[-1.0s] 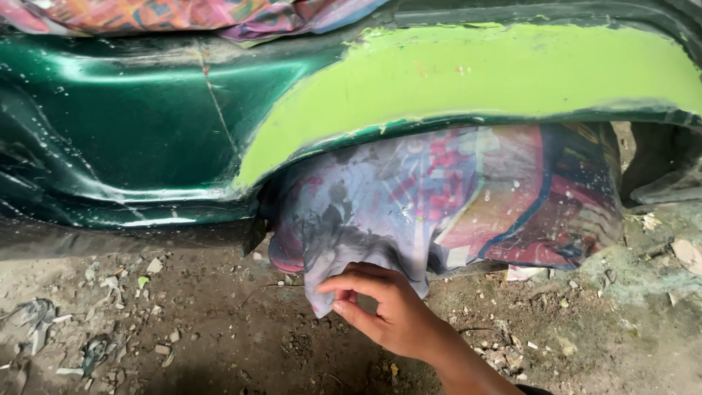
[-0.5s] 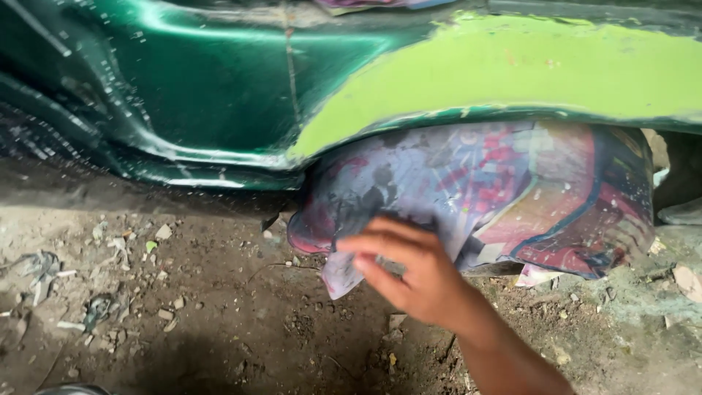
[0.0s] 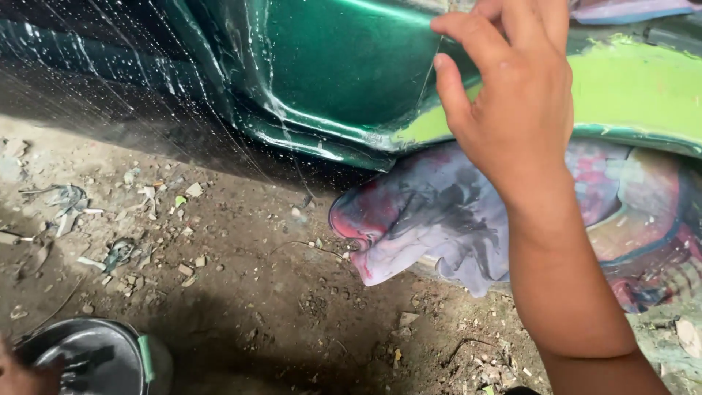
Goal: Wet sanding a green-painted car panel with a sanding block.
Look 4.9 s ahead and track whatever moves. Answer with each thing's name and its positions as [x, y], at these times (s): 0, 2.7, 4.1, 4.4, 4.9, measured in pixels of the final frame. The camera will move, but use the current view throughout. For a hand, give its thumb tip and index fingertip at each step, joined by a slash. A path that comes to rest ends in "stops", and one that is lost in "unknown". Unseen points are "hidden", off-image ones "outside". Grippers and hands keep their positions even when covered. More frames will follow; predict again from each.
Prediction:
black plastic bucket with green handle grip: [90, 362] [147, 330] [358, 323] [364, 318] [365, 315]
mint green sanding block: hidden hidden hidden [457, 284] [354, 303]
left hand: [61, 360]/[3, 333] [73, 359]/[83, 344] [349, 330]/[357, 323] [329, 321]/[332, 310] [344, 277]/[332, 246]
right hand: [443, 61]/[438, 29] outside outside [483, 297]/[481, 267] [356, 324]/[359, 291]

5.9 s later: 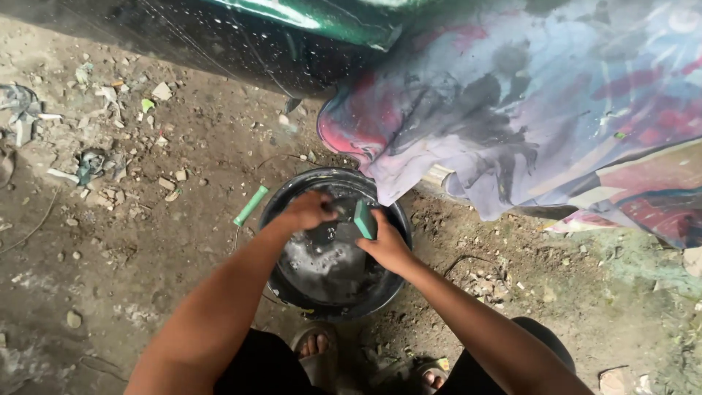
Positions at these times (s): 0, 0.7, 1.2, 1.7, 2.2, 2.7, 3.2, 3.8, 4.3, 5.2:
mint green sanding block: [364, 219] [359, 235] [338, 283] [346, 245] [353, 231] [381, 228] [381, 223] [350, 234] [356, 230] [373, 234]
folded gray sandpaper: hidden hidden hidden hidden hidden hidden hidden hidden [319, 224] [356, 249]
yellow sandpaper sheet: hidden hidden [352, 289] [352, 289] [352, 289] [352, 289] [352, 289] [337, 276] [328, 262] [353, 287]
dark green sheet: hidden [325, 233] [327, 241] [330, 218] [333, 211] [341, 222] [345, 217] [344, 212] [349, 201] [345, 223]
left hand: [337, 217]/[330, 208] [328, 235]/[344, 215] [328, 222]/[337, 215] [312, 243]/[304, 227] [314, 247]/[305, 219] [319, 230]/[318, 221] [331, 206]/[330, 211] [319, 242]/[315, 235] [313, 240]/[314, 228] [335, 249]/[329, 238]
right hand: [355, 243]/[367, 211] [348, 251]/[358, 217] [349, 301]/[337, 265] [343, 275]/[351, 242] [354, 258]/[356, 227] [369, 238]/[365, 218] [371, 242]/[363, 213] [341, 255]/[351, 220] [338, 239]/[350, 215] [353, 238]/[354, 215]

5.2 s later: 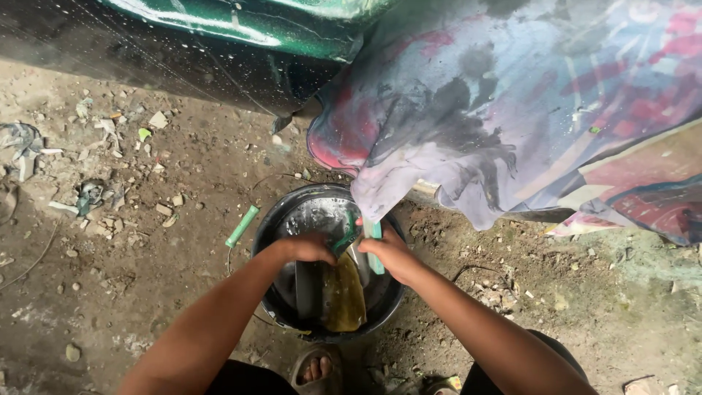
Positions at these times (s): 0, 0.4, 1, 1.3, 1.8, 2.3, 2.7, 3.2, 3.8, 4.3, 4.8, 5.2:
mint green sanding block: [374, 246] [373, 249] [370, 247] [357, 237] [362, 237] [376, 227] [382, 223] [356, 239] [324, 266] [337, 263] [335, 245] [358, 256]
folded gray sandpaper: [358, 261] [365, 268] [357, 263] [355, 262] [351, 261] [347, 259] [340, 242] [320, 182] [317, 234] [324, 224] [330, 214] [332, 219]
dark green sheet: [346, 236] [343, 246] [331, 258] [333, 246] [336, 244] [338, 237] hidden hidden hidden hidden hidden hidden
dark gray sandpaper sheet: [308, 290] [303, 310] stops
left hand: [338, 263]/[332, 251] [330, 272]/[321, 266] [317, 269]/[314, 267] [319, 256]/[320, 247] [342, 253]/[339, 237] [335, 250]/[357, 225] [353, 232]/[357, 219] [317, 181]/[317, 172] [305, 245]/[299, 230] [351, 248]/[332, 243] [331, 212]/[323, 222] [339, 220]/[335, 218]
right hand: [354, 251]/[354, 227] [354, 254]/[360, 238] [350, 247]/[361, 227] [347, 252]/[354, 228] [351, 247]/[361, 216] [353, 231]/[355, 206] [353, 214]/[371, 193] [340, 248]/[338, 222] [338, 279]/[337, 248] [342, 252]/[348, 265] [334, 261]/[344, 227] [338, 263]/[368, 240]

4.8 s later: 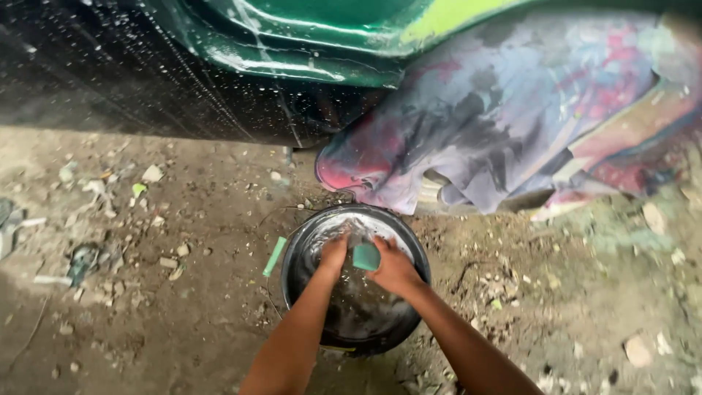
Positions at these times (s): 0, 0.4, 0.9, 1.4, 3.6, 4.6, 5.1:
mint green sanding block: [366, 257] [390, 263] [407, 270] [381, 269] [401, 269] [406, 265] [384, 269]
folded gray sandpaper: [351, 233] [358, 234] [361, 243] [372, 239] [359, 253] [359, 265] hidden
yellow sandpaper sheet: [411, 290] [411, 290] [411, 290] [411, 290] [355, 278] [366, 296] [370, 316]
dark gray sandpaper sheet: [433, 257] [433, 257] [433, 257] hidden hidden [384, 260] [354, 296]
left hand: [354, 229]/[344, 241] [366, 233]/[359, 234] [371, 261]/[358, 237] [376, 253]/[360, 247] [368, 278]/[358, 271] [365, 243]/[355, 251] [367, 261]/[360, 268]
right hand: [368, 272]/[372, 240] [373, 272]/[396, 248] [381, 279]/[400, 262] [360, 297]/[392, 259] [383, 271]/[403, 262] [392, 272]/[394, 264] [363, 263]/[380, 271]

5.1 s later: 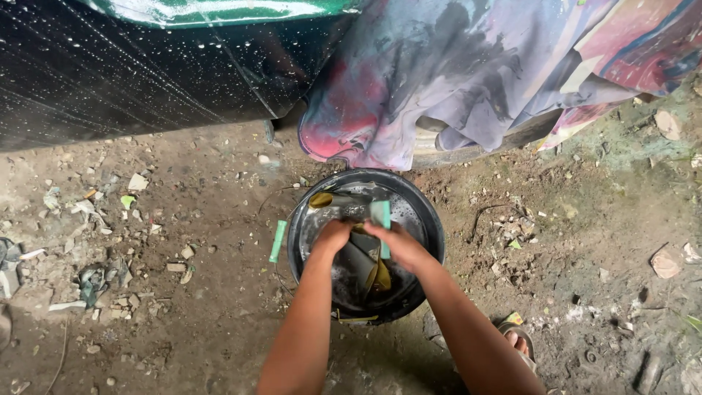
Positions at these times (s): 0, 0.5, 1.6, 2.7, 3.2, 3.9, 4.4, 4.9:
mint green sanding block: [381, 223] [372, 226] [393, 222] [440, 184] [418, 179] [411, 183] [410, 185] [419, 183]
folded gray sandpaper: hidden hidden hidden [385, 181] [410, 156] [389, 161] [394, 158] [406, 165]
yellow sandpaper sheet: [378, 272] hidden [338, 262] [346, 247] stops
dark gray sandpaper sheet: [358, 258] [339, 219] [377, 278] hidden hidden hidden hidden hidden
left hand: [362, 221]/[358, 229] [366, 243]/[356, 242] [360, 240]/[364, 220] [384, 190]/[385, 178] [398, 189]/[407, 171] [375, 177]/[386, 165] [384, 183]/[394, 168] [403, 189]/[415, 173]
right hand: [357, 223]/[378, 226] [359, 244]/[377, 230] [376, 228]/[388, 217] [417, 190]/[427, 169] [400, 202]/[434, 162] [429, 195]/[429, 162] [437, 187]/[432, 160] [444, 184]/[440, 158]

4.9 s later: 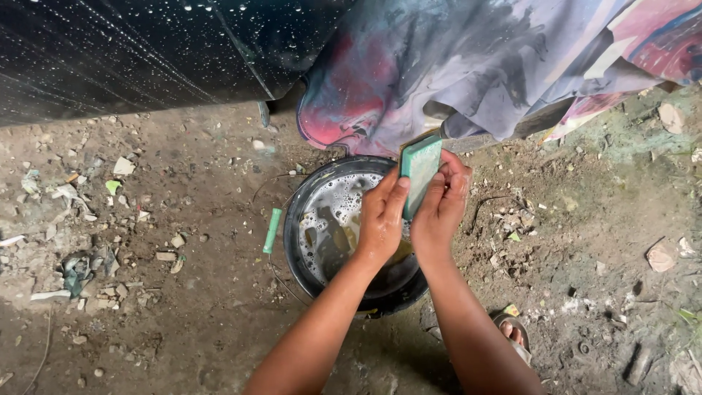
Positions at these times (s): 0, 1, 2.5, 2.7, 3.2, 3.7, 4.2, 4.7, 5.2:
mint green sanding block: [420, 173] [387, 184] [399, 168] [385, 180] [385, 173] [390, 178] [397, 176] [386, 182] [388, 180]
folded gray sandpaper: [408, 154] [374, 161] [373, 170] [377, 156] [366, 153] [372, 158] [381, 157] [373, 163] [375, 165]
left hand: [404, 179]/[417, 163] [364, 153]/[376, 146] [359, 158]/[383, 140] [344, 145]/[380, 146] [361, 160]/[369, 141] [388, 196]/[376, 137] [391, 176]/[393, 139] [377, 183]/[379, 159] [386, 200]/[384, 144]
right hand: [446, 176]/[444, 149] [394, 196]/[393, 164] [389, 193]/[403, 156] [387, 198]/[376, 173] [378, 203]/[387, 166] [384, 205]/[401, 167] [388, 200]/[398, 171] [369, 207]/[389, 176] [382, 207]/[391, 181]

